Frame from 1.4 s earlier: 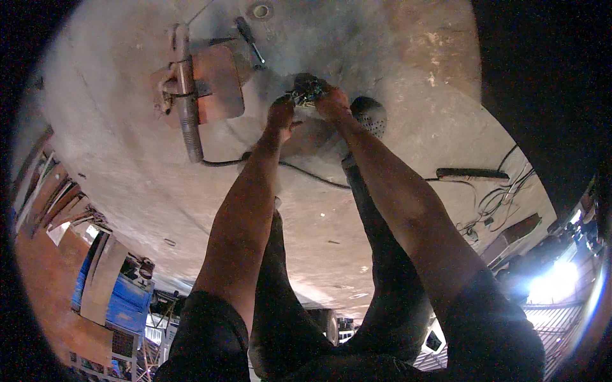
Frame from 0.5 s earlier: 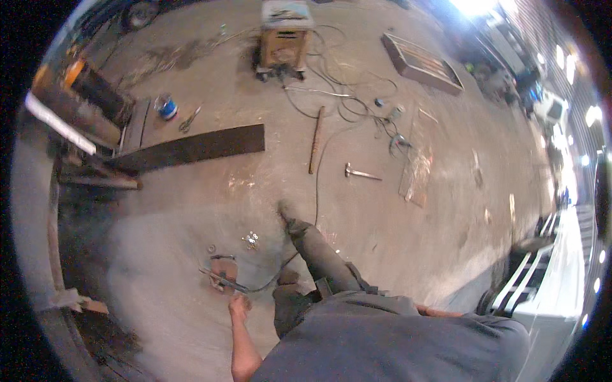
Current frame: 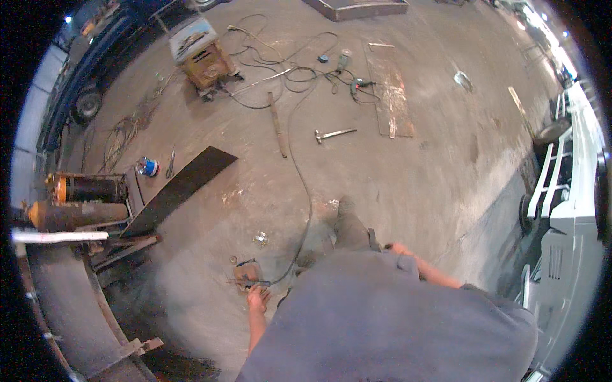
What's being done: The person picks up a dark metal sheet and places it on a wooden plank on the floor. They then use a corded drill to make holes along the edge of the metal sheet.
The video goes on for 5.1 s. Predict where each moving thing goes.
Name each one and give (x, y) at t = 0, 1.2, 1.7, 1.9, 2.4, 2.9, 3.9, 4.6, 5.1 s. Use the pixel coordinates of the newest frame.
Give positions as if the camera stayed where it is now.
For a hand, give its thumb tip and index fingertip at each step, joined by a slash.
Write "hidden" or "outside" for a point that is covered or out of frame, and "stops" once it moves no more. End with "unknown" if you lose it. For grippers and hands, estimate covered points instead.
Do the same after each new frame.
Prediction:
left hand: (259, 287)/(257, 283) (316, 125)/(315, 126) (380, 103)/(377, 105) (393, 94)/(389, 95) (392, 69)/(391, 71) (387, 30)/(384, 32) (381, 4)/(373, 7) stops
right hand: (386, 255)/(383, 250) (407, 214)/(407, 216) (455, 181)/(453, 182) (472, 142)/(470, 143) (465, 107)/(464, 110) (449, 47)/(447, 49) outside/(371, 2) (353, 23)/(355, 25) (350, 19)/(352, 20)

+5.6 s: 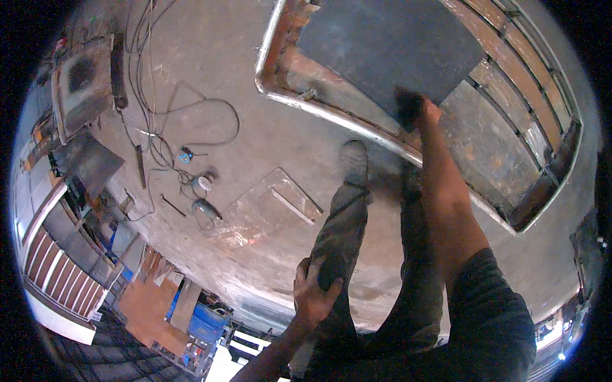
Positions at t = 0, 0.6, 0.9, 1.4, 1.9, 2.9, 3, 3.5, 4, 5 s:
dark sheet with scalloped edge: (392, 50) (480, 16) hidden hidden outside outside outside outside outside outside
left hand: (338, 280)/(322, 256) (358, 262)/(339, 242) (352, 278)/(339, 259) outside outside/(327, 367) outside outside outside outside outside
right hand: (414, 98)/(417, 98) (498, 48)/(501, 40) unknown

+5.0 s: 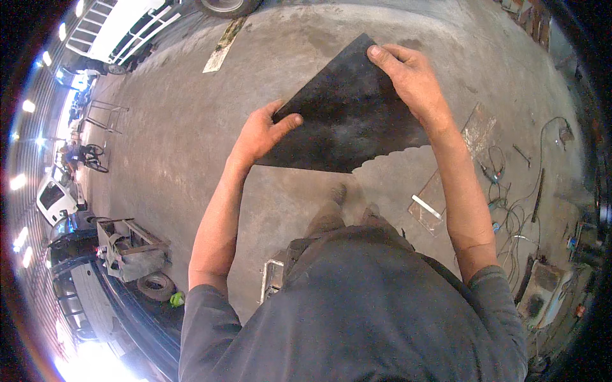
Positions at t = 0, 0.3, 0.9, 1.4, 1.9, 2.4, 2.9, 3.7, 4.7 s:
dark sheet with scalloped edge: (344, 117) (338, 130) (239, 174) (190, 173) (187, 187) (178, 172) (150, 166) (138, 161) (137, 170)
left hand: (297, 118)/(290, 111) (305, 129)/(294, 131) (224, 167)/(224, 170) (184, 174)/(186, 177) (178, 189)/(180, 196) (172, 184)/(174, 192) (144, 172)/(145, 178) (132, 169)/(133, 174) (131, 180)/(131, 185)
right hand: (371, 49)/(368, 58) (360, 47)/(359, 53) (354, 138)/(358, 147) (285, 108)/(288, 114) (199, 33)/(201, 32) outside (142, 70)/(146, 74) (116, 83)/(112, 86) (117, 89)/(112, 92)

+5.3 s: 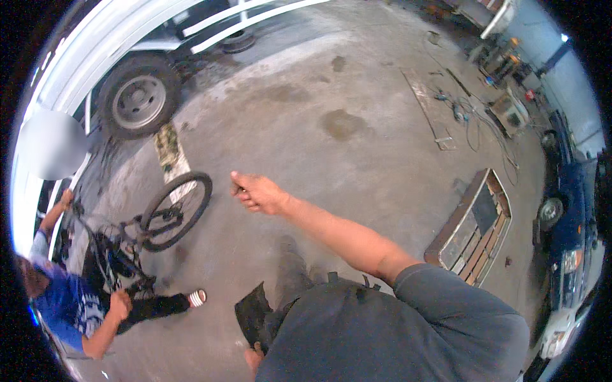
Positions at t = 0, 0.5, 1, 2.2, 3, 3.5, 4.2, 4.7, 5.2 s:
dark sheet with scalloped edge: (253, 313) (254, 251) (310, 136) (389, 19) (432, 38) (415, 37) (337, 27) (263, 27) (210, 44)
left hand: (259, 346)/(255, 353) (257, 280)/(248, 287) (304, 144)/(292, 152) (384, 17)/(380, 16) (431, 31)/(434, 34) (423, 36)/(425, 40) (337, 25)/(338, 31) (257, 25)/(256, 31) (203, 41)/(199, 48)
right hand: (235, 176)/(234, 194) (404, 248)/(402, 251) (432, 161)/(428, 164) (432, 58)/(432, 58) (379, 27)/(380, 30) (370, 20)/(372, 24) (328, 20)/(331, 23) (281, 24)/(283, 28) (238, 26)/(238, 31)

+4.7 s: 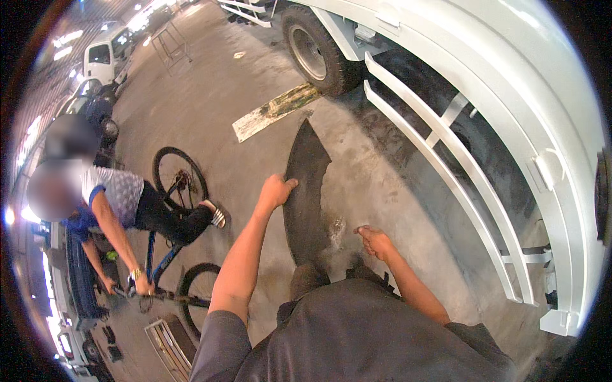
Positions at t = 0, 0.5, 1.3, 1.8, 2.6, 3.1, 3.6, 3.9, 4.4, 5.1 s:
dark sheet with scalloped edge: (306, 194) (320, 112) (346, 83) (357, 71) (361, 76) (356, 90) (346, 93) (347, 88) (332, 92) (345, 133)
left hand: (298, 182)/(289, 182) (319, 100)/(311, 101) (359, 59)/(359, 58) (380, 51)/(384, 46) (378, 59)/(382, 56) (366, 71)/(371, 70) (353, 79)/(357, 79) (348, 92)/(352, 92) (322, 90)/(326, 89) (335, 113)/(341, 113)
right hand: (363, 229)/(359, 233) (349, 144)/(345, 149) (331, 140)/(325, 141) (293, 142)/(297, 143) (303, 137)/(300, 136) (298, 141)/(297, 140) (291, 177)/(295, 174) (289, 188)/(295, 185) (260, 177)/(265, 174) (271, 201)/(278, 202)

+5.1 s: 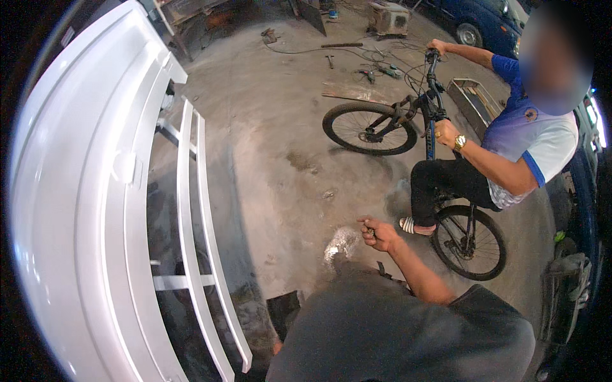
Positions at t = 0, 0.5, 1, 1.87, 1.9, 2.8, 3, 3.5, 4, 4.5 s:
dark sheet with scalloped edge: (284, 312) (248, 234) (237, 138) (244, 65) (247, 63) (294, 31) (301, 31) (296, 28) (284, 25) (291, 25)
left hand: (285, 338)/(279, 337) (242, 255)/(237, 252) (224, 139)/(223, 139) (235, 62)/(235, 63) (238, 60)/(238, 61) (289, 27)/(292, 26) (297, 27)/(300, 26) (295, 24)/(299, 24) (286, 20)/(289, 20) (291, 21)/(294, 21)
right hand: (366, 221)/(359, 222) (353, 185)/(347, 188) (320, 120)/(316, 124) (328, 75)/(328, 79) (326, 81)/(328, 83) (307, 49)/(307, 51) (290, 46)/(290, 48) (243, 6)/(244, 9) (253, 52)/(254, 54) (270, 48)/(270, 53)

